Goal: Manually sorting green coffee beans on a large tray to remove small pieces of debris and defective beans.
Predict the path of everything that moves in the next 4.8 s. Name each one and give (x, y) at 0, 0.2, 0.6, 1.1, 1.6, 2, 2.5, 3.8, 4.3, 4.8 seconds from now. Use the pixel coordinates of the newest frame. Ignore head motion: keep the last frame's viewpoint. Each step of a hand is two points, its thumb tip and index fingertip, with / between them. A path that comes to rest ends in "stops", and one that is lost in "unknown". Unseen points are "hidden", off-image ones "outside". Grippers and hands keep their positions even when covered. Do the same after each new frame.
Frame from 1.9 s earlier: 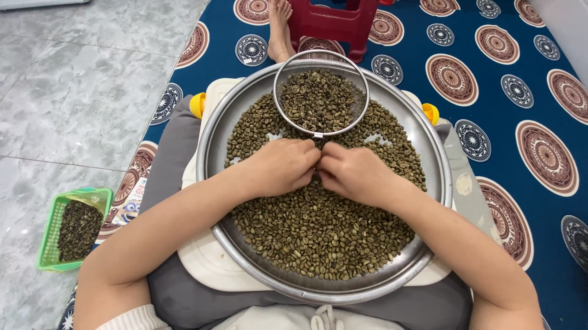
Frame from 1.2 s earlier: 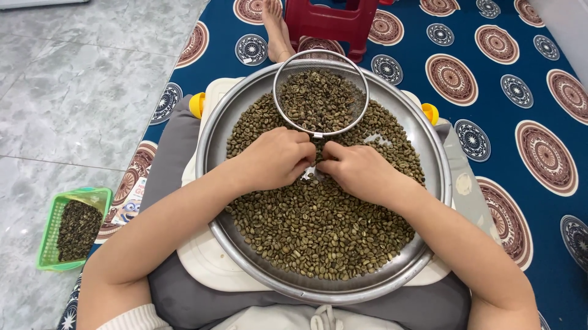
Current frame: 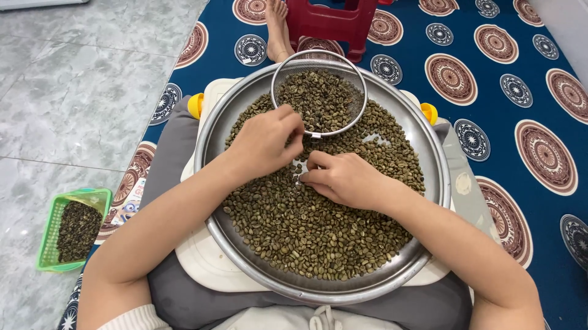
left hand: (298, 134)/(295, 136) (294, 123)/(295, 124) (294, 128)/(296, 126) (296, 132)/(298, 128) (293, 141)/(292, 136) (279, 164)/(287, 155) (288, 139)/(291, 139) (283, 160)/(281, 161) (278, 149)/(281, 148) (293, 169)/(289, 170)
right hand: (311, 181)/(310, 181) (308, 176)/(312, 178) (306, 176)/(310, 174) (301, 174)/(300, 174) (315, 146)/(308, 146) (340, 121)/(334, 119) (311, 162)/(307, 160) (334, 125)/(332, 124) (309, 173)/(308, 171) (308, 172)/(307, 172)

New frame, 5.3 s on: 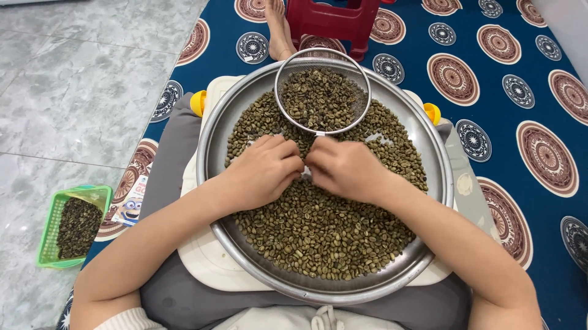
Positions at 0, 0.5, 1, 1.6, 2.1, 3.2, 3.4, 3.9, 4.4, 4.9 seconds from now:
left hand: (297, 170)/(294, 169) (300, 176)/(298, 174) (299, 99)/(299, 98) (260, 144)/(260, 144) (262, 156)/(266, 155) (280, 163)/(282, 165) (292, 120)/(297, 123) (282, 133)/(282, 134) (270, 134)/(270, 136) (278, 139)/(276, 139)
right hand: (314, 166)/(314, 166) (340, 123)/(334, 115) (306, 175)/(304, 174) (302, 178)/(292, 175) (302, 181)/(302, 181) (347, 107)/(338, 105) (349, 109)/(342, 102) (317, 156)/(305, 154) (309, 161)/(315, 161) (310, 163)/(313, 162)

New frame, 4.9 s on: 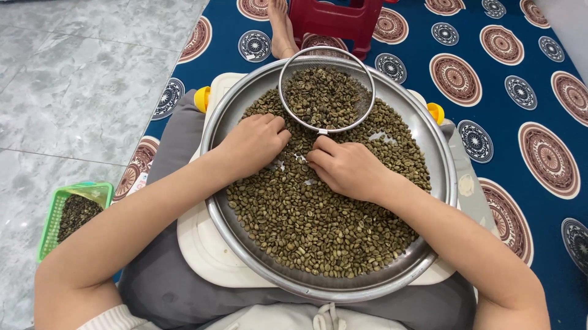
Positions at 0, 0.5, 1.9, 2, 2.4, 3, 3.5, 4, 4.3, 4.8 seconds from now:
left hand: (280, 136)/(278, 136) (278, 139)/(278, 137) (279, 155)/(287, 147) (281, 162)/(287, 156) (274, 145)/(279, 150) (278, 140)/(280, 143) (272, 135)/(270, 134) (275, 121)/(276, 122) (291, 100)/(292, 104) (278, 124)/(282, 125)
right hand: (313, 161)/(316, 160) (314, 155)/(312, 153) (323, 175)/(323, 173) (325, 180)/(327, 179) (329, 154)/(324, 152) (322, 157)/(317, 154) (317, 155)/(309, 149) (298, 147)/(291, 143) (298, 152)/(289, 147) (302, 144)/(297, 144)

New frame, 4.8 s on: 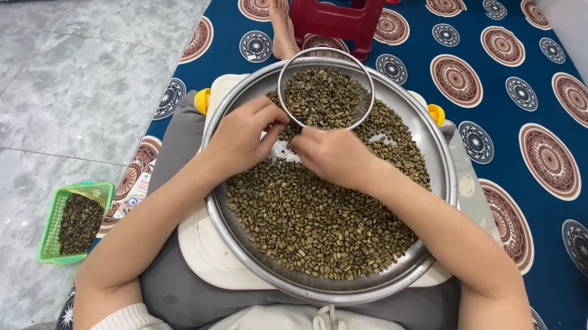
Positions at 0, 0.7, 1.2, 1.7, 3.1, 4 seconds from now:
left hand: (279, 125)/(283, 126) (285, 159)/(281, 160) (279, 145)/(276, 146) (279, 144)/(276, 144) (288, 134)/(286, 132) (277, 159)/(279, 159)
right hand: (303, 145)/(298, 144) (304, 148)/(297, 146) (304, 151)/(307, 152) (336, 109)/(336, 105) (318, 129)/(309, 126) (300, 159)/(301, 158)

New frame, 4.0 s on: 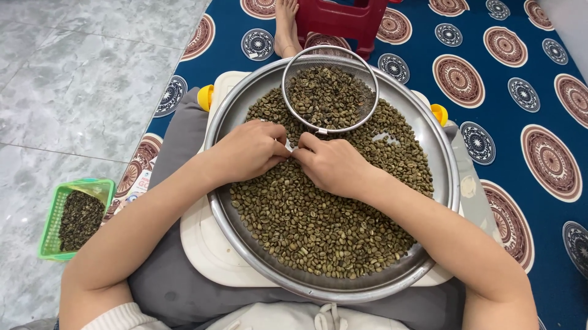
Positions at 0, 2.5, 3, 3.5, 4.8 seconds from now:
left hand: (280, 157)/(282, 156) (96, 67)/(95, 33) unknown
right hand: (304, 157)/(304, 157) (292, 174)/(289, 169) (291, 175)/(290, 172) (320, 134)/(312, 129) (305, 151)/(300, 150)

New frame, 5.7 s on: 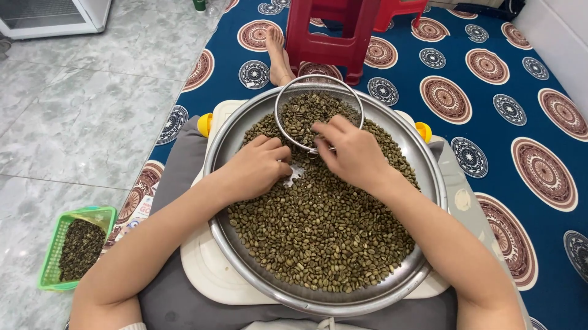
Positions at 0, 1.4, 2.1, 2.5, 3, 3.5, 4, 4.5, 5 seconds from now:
left hand: (287, 170)/(284, 172) (280, 178)/(282, 177) (297, 140)/(300, 141) (279, 154)/(278, 148) (273, 173)/(277, 172) (286, 181)/(288, 179) (286, 183)/(287, 180) (282, 179)/(283, 178) (288, 185)/(290, 181)
right hand: (320, 142)/(315, 131) (328, 139)/(330, 132) (318, 179)/(316, 178) (309, 176)/(305, 177) (333, 143)/(334, 138) (332, 188)/(326, 183) (322, 179)/(312, 179) (344, 159)/(351, 167) (333, 193)/(328, 182)

